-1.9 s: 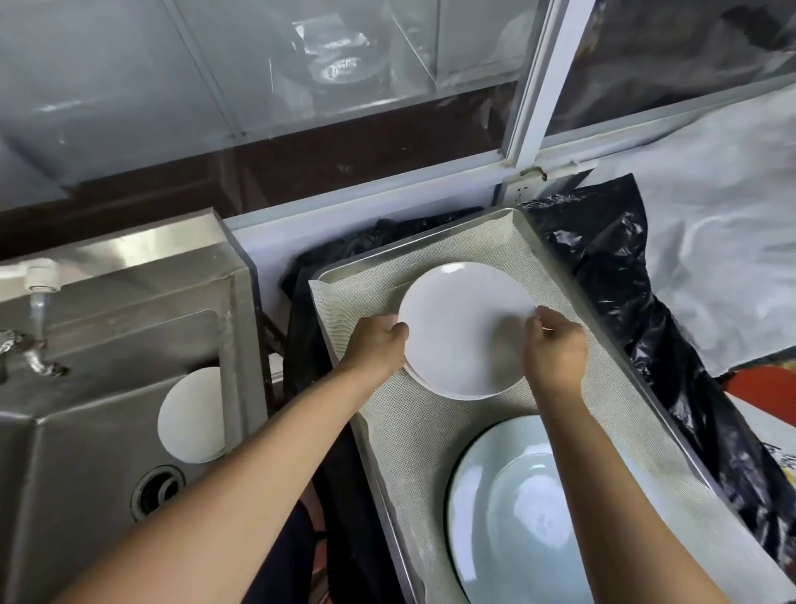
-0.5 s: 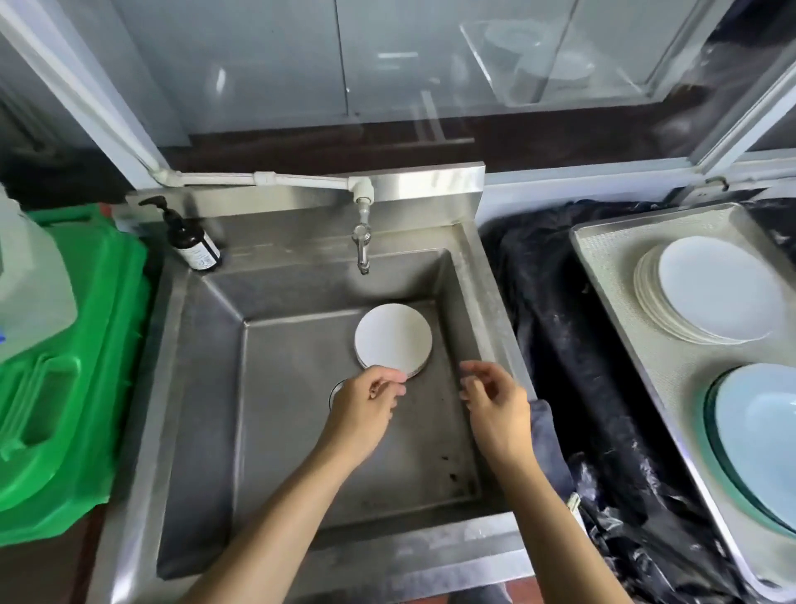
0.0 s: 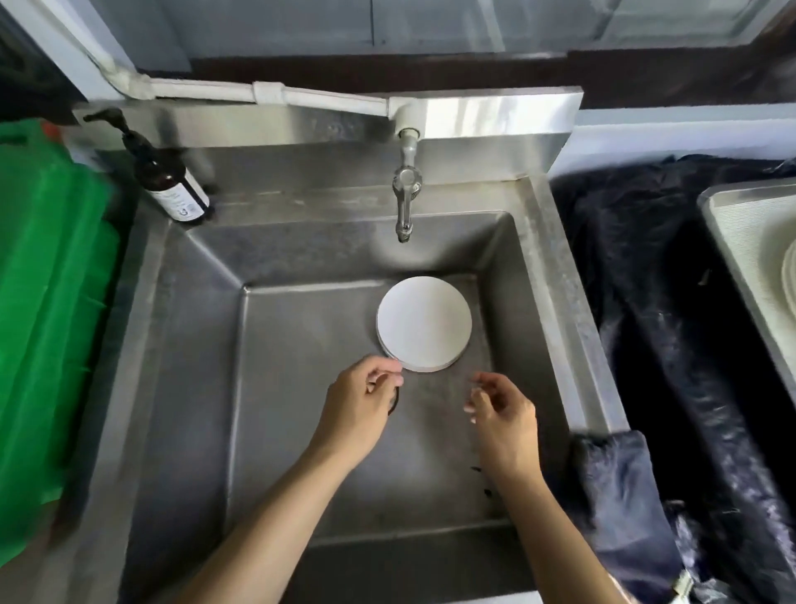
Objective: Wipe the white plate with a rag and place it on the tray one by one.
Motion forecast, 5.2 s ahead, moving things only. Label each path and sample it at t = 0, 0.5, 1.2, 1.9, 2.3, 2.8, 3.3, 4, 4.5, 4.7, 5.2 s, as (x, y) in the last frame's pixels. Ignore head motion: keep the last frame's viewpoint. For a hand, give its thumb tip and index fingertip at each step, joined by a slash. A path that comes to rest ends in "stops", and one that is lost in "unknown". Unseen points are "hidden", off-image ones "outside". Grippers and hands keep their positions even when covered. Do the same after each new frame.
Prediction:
white plate: (424, 323) (424, 323) (418, 329) (381, 412) (370, 413) (383, 431) (445, 472) (444, 514) (442, 599) outside (389, 581)
dark gray rag: (622, 511) (622, 511) (622, 511) (622, 511) (622, 511) (622, 511) (603, 463) (602, 452) (509, 399) (474, 414) (363, 419)
left hand: (389, 378)/(404, 371) (379, 344)/(387, 332) (376, 341)/(370, 335) (334, 447)/(335, 443) (311, 429)/(324, 427) (304, 411)/(336, 403) (333, 418)/(390, 450) (315, 458)/(371, 452) (272, 468)/(324, 507) (275, 473)/(352, 532) (168, 430)/(271, 470)
right hand: (478, 394)/(467, 379) (467, 345)/(466, 334) (462, 342)/(468, 328) (427, 384)/(434, 382) (425, 421)/(435, 400) (440, 489)/(467, 460) (583, 494)/(633, 452) (624, 491)/(643, 461) (534, 505)/(578, 397) (399, 536)/(464, 397) (251, 567)/(308, 397)

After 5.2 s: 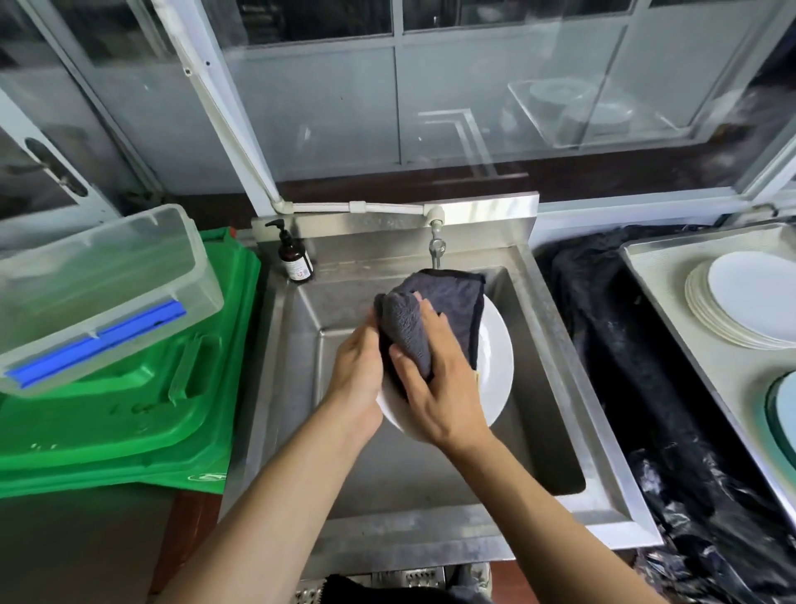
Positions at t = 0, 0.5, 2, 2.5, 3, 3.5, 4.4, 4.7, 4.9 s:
white plate: (444, 361) (428, 340) (437, 331) (414, 322) (422, 328) (404, 319) (412, 316) (415, 309) (416, 304)
dark gray rag: (430, 319) (448, 307) (430, 275) (407, 346) (411, 298) (432, 367) (502, 312) (509, 320) (510, 316)
left hand: (375, 307)/(407, 315) (361, 288)/(382, 302) (368, 280)/(386, 287) (348, 282)/(370, 295) (353, 283)/(375, 294) (335, 271)/(345, 284) (339, 298)/(348, 309) (341, 272)/(357, 276) (348, 260)/(365, 263)
right hand: (403, 342)/(417, 296) (422, 322)/(440, 279) (408, 289)/(416, 254) (391, 367)/(389, 320) (400, 311)/(406, 268) (414, 391)/(418, 351) (470, 318)/(470, 319) (479, 314)/(472, 324) (497, 304)/(489, 307)

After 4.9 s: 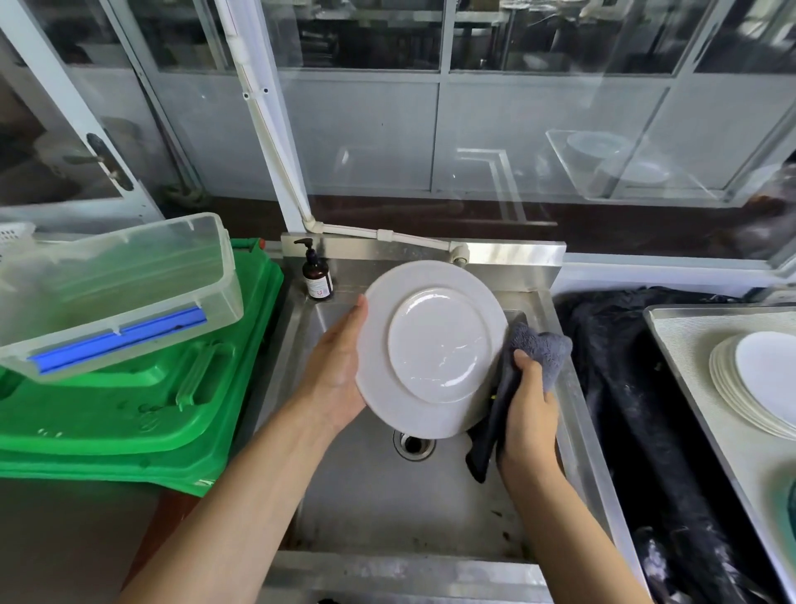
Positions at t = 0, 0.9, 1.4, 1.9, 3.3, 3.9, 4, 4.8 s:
white plate: (433, 350) (442, 381) (463, 357) (446, 333) (438, 342) (437, 373) (437, 374) (444, 340)
dark gray rag: (525, 371) (438, 318) (444, 350) (494, 379) (436, 368) (459, 295) (443, 299) (439, 374)
left hand: (373, 299)/(387, 301) (406, 319)/(429, 323) (417, 300)/(438, 325) (393, 279)/(403, 284) (390, 293)/(401, 302) (409, 308)/(424, 314) (407, 310)/(423, 313) (389, 290)/(407, 313)
right hand: (514, 360)/(505, 359) (437, 325)/(432, 306) (431, 382)/(437, 331) (487, 397)/(493, 359) (422, 398)/(435, 344) (452, 311)/(442, 305) (443, 312)/(432, 304) (415, 414)/(421, 361)

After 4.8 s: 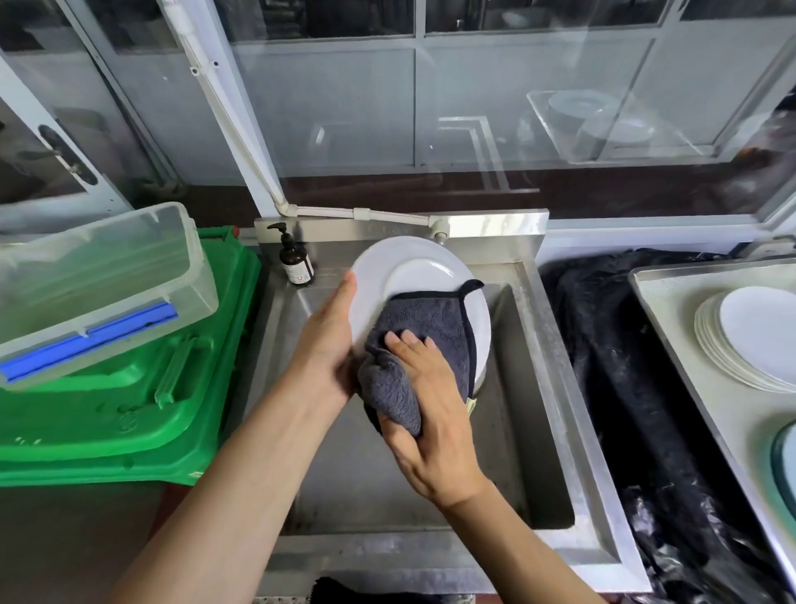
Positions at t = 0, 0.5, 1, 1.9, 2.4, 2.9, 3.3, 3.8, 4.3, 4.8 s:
white plate: (419, 320) (449, 354) (479, 385) (491, 360) (505, 366) (594, 365) (699, 369) (772, 352) (768, 342) (774, 338)
dark gray rag: (417, 355) (533, 375) (573, 440) (578, 466) stops
left hand: (357, 272)/(381, 294) (415, 300)/(426, 308) (444, 331)/(456, 336) (402, 343)/(429, 360) (429, 355)/(438, 346) (534, 343)/(545, 338) (652, 343)/(661, 341) (725, 332)/(732, 330) (727, 324)/(736, 322) (747, 335)/(779, 329)
right hand: (387, 399)/(392, 344) (547, 388)/(540, 382) (553, 475)/(575, 439) (575, 387)/(564, 389) (586, 370)/(583, 365) (707, 379)/(692, 366) outside outside outside outside

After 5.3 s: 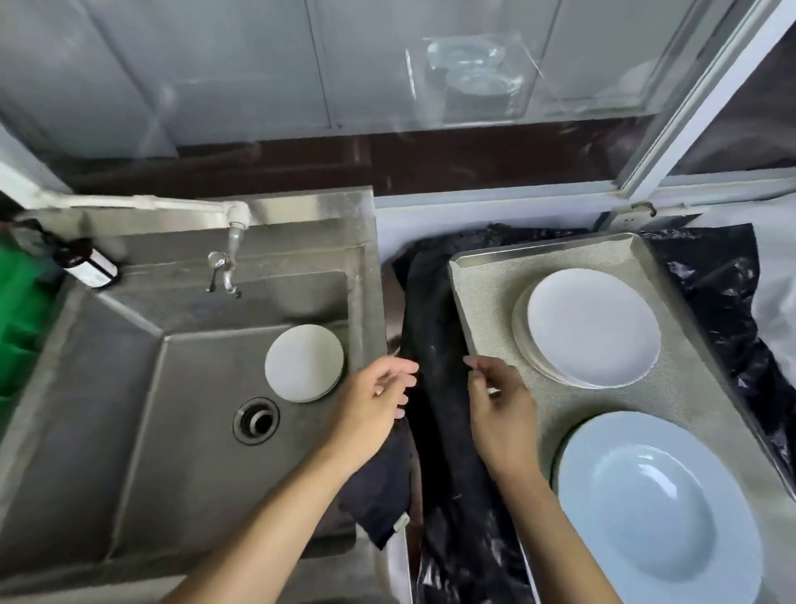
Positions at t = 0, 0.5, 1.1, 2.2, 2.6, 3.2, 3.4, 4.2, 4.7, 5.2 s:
white plate: (303, 362) (303, 362) (303, 362) (297, 362) (269, 373) (215, 433) (203, 430) (177, 427) (181, 448) (149, 439)
dark gray rag: (379, 488) (379, 488) (379, 488) (379, 488) (379, 488) (379, 488) (379, 488) (392, 471) (390, 441) (313, 336)
left hand: (389, 380)/(412, 371) (162, 425)/(179, 417) (192, 430)/(204, 420) (264, 373)/(270, 366) (231, 397)/(232, 380) (172, 447)/(174, 438) (159, 438)/(171, 437) (100, 401)/(145, 402) (98, 410)/(135, 424) (57, 372)/(94, 388)
right hand: (472, 376)/(459, 362) (262, 417)/(252, 401) (283, 421)/(279, 410) (336, 364)/(339, 358) (312, 372)/(312, 366) (266, 420)/(268, 420) (255, 432)/(262, 420) (308, 446)/(322, 423) (354, 478)/(372, 439) (237, 384)/(258, 353)

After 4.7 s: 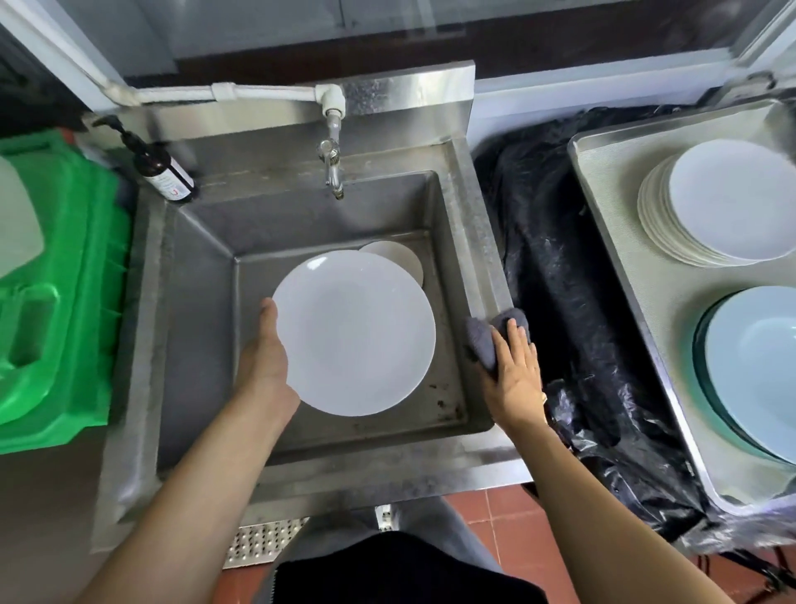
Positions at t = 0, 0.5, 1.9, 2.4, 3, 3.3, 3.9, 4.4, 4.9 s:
white plate: (353, 333) (377, 303) (262, 269) (251, 255) (246, 252) (271, 252) (266, 252) (256, 254) (205, 224)
dark gray rag: (495, 339) (483, 210) (341, 201) (306, 210) (377, 221) (321, 172) (290, 190) (244, 148) (325, 260)
left hand: (268, 299)/(298, 315) (270, 241)/(300, 261) (109, 194)/(178, 232) (82, 172)/(140, 197) (75, 168)/(151, 200) (99, 160)/(173, 199) (111, 175)/(178, 219) (62, 182)/(141, 205) (12, 149)/(98, 187)
right hand: (484, 367)/(497, 331) (452, 247)/(472, 214) (217, 260)/(253, 183) (196, 263)/(224, 181) (316, 258)/(351, 196) (218, 221)/(240, 144) (181, 263)/(174, 180) (150, 204)/(139, 121) (256, 323)/(257, 261)

